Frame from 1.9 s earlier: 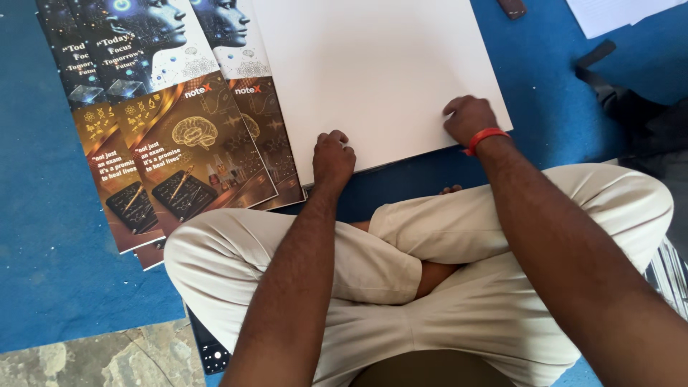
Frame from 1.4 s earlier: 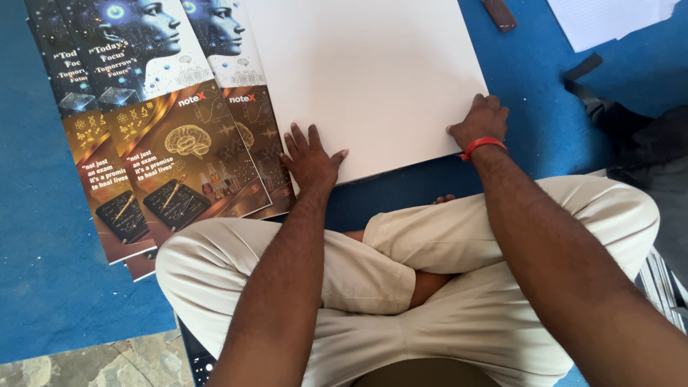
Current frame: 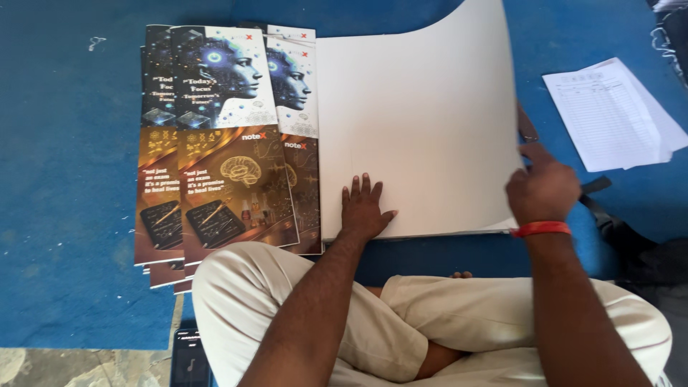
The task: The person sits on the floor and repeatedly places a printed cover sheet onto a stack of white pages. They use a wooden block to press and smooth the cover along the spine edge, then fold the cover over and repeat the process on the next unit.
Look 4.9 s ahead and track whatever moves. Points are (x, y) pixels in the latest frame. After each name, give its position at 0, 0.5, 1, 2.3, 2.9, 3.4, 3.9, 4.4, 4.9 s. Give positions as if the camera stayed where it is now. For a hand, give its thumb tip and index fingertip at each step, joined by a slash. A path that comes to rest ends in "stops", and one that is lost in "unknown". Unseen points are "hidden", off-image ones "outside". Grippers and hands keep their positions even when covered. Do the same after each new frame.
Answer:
printed noteX cover sheet with pages: (419, 129) (424, 128) (412, 107) (400, 118) (400, 123) stops
left hand: (394, 213)/(378, 182) (389, 183)/(371, 167) (402, 133)/(384, 111) (405, 138)/(396, 121) (388, 130)/(382, 122) (359, 123)/(349, 128) (361, 129)/(346, 131) (386, 128)/(380, 113) (380, 142)/(374, 122)
right hand: (524, 172)/(526, 150) (414, 187)/(415, 173) (384, 202)/(385, 193) (403, 118)/(408, 87) (386, 125)/(395, 88) (383, 130)/(396, 92) (383, 131)/(395, 94) (386, 129)/(394, 95) (396, 118)/(401, 93)

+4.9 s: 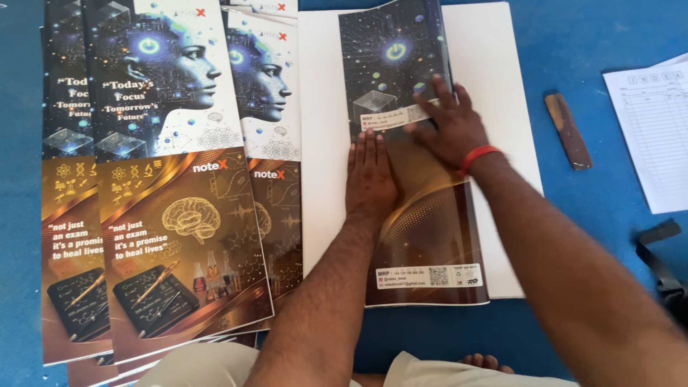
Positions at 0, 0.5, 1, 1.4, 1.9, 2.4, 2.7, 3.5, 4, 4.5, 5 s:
brown wooden block: (568, 131) (564, 118) (547, 115) (445, 127) (456, 141) (477, 158) (482, 167) (497, 198) (501, 213) (505, 228) (505, 245)
left hand: (383, 165)/(377, 135) (377, 168)/(374, 136) (376, 170)/(373, 137) (381, 176)/(386, 138) (378, 179)/(384, 141) (382, 175)/(388, 140) stops
right hand: (407, 133)/(417, 95) (541, 130)/(541, 110) (543, 125)/(543, 113) (440, 139)/(433, 122) (461, 151)/(451, 136) (488, 169)/(469, 153) (495, 180)/(475, 163) (516, 209)/(492, 190) (523, 226)/(498, 206) (523, 237)/(501, 220) (525, 257)/(499, 237)

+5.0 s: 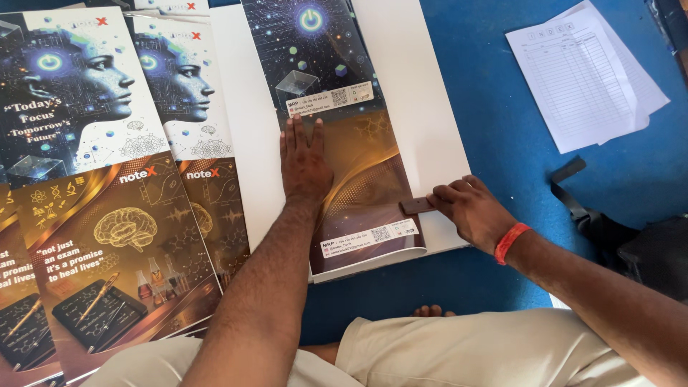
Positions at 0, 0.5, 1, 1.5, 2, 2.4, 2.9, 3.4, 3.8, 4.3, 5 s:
printed noteX cover sheet with pages: (335, 120) (333, 119) (334, 121) (333, 122) (321, 133) (312, 139) (305, 145) (301, 139) (294, 136) stops
brown wooden block: (436, 202) (437, 214) (444, 239) (456, 261) (422, 200) (417, 207) (410, 203) (388, 156) (381, 132) (378, 119) (374, 104)
left hand: (316, 154)/(317, 119) (314, 153)/(315, 119) (313, 154)/(315, 119) (312, 156)/(314, 120) (297, 166)/(302, 130) (299, 180)/(304, 145) (325, 210)/(315, 180) (320, 208)/(311, 177) (319, 205)/(309, 174) stops
right hand: (454, 210)/(430, 196) (454, 223)/(432, 208) (463, 245)/(436, 231) (457, 268)/(443, 261) (436, 214)/(418, 195) (419, 249)/(399, 209) (403, 247)/(391, 209) (371, 198)/(367, 160) (365, 202)/(360, 133) (363, 193)/(356, 119) (360, 178)/(353, 105)

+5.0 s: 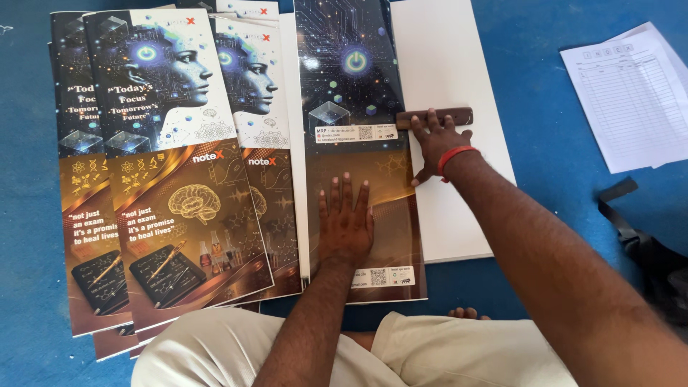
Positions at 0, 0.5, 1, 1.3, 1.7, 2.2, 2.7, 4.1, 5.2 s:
brown wooden block: (434, 118) (431, 106) (429, 98) (428, 93) (427, 84) (426, 75) (423, 67) (416, 38) (481, 152)
right hand: (415, 188)/(413, 117) (411, 175)/(410, 105) (407, 166)/(407, 97) (405, 161)/(406, 92) (404, 154)/(405, 83) (402, 144)/(403, 75) (400, 136)/(401, 66) (387, 67)/(397, 35) (476, 165)/(477, 133)

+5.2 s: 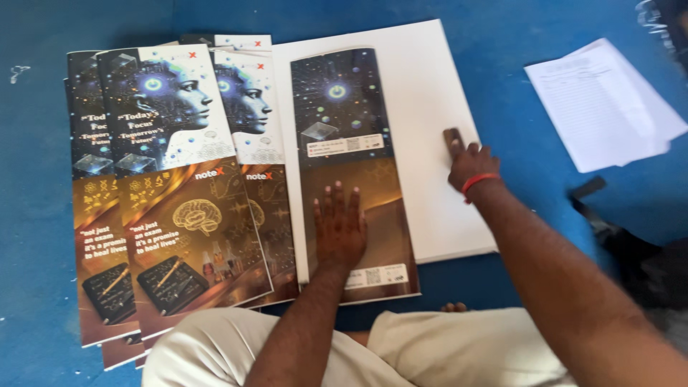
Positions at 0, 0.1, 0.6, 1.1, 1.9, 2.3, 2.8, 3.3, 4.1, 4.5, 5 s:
printed noteX cover sheet with pages: (349, 163) (352, 162) (346, 154) (350, 152) (366, 144) (386, 138) (354, 157) (350, 156) (398, 132) (409, 114) (361, 75)
brown wooden block: (459, 154) (463, 167) (476, 209) (496, 208) (532, 206) stops
left hand: (363, 215)/(354, 187) (365, 217)/(357, 189) (390, 250)/(385, 219) (390, 269)/(377, 238) (402, 266)/(387, 239) (413, 251)/(400, 223) (355, 229)/(401, 225) (341, 220)/(373, 216) (363, 234)/(364, 235) (350, 229)/(366, 233) (354, 232)/(366, 231)
right hand: (458, 167)/(457, 140) (464, 184)/(462, 155) (475, 235)/(473, 196) (536, 226)/(547, 185) (441, 246)/(453, 222) (457, 235)/(449, 204) (412, 283)/(403, 243) (444, 246)/(447, 229) (448, 244)/(449, 225) (464, 226)/(475, 194) (415, 213)/(419, 173)

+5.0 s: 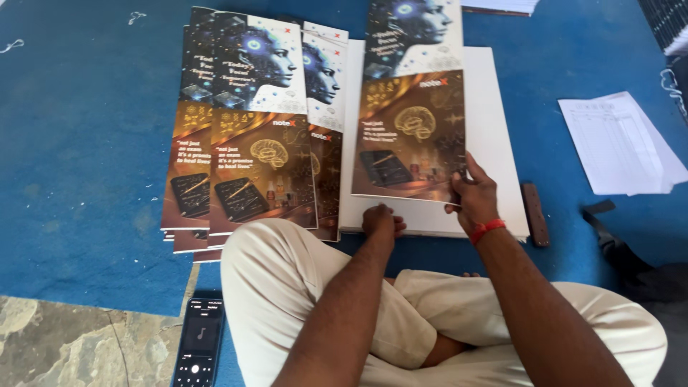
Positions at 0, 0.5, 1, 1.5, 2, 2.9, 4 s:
printed noteX cover sheet with pages: (412, 86) (279, 78) (248, 117) (296, 126) stops
printed noteX cover sheet with pages: (484, 134) (484, 134) (484, 134) (484, 134) (456, 131) (486, 124) (482, 98)
left hand: (383, 207)/(392, 210) (388, 203)/(394, 208) (389, 208)/(393, 210) (394, 209)/(394, 208) (397, 216)/(389, 196) (412, 223)/(398, 198) (406, 195)/(397, 186)
right hand: (453, 177)/(461, 149) (329, 150)/(335, 124) (300, 199)/(296, 177) (387, 179)/(382, 175) (517, 218)/(528, 207) (531, 205)/(548, 197) (434, 197)/(431, 189)

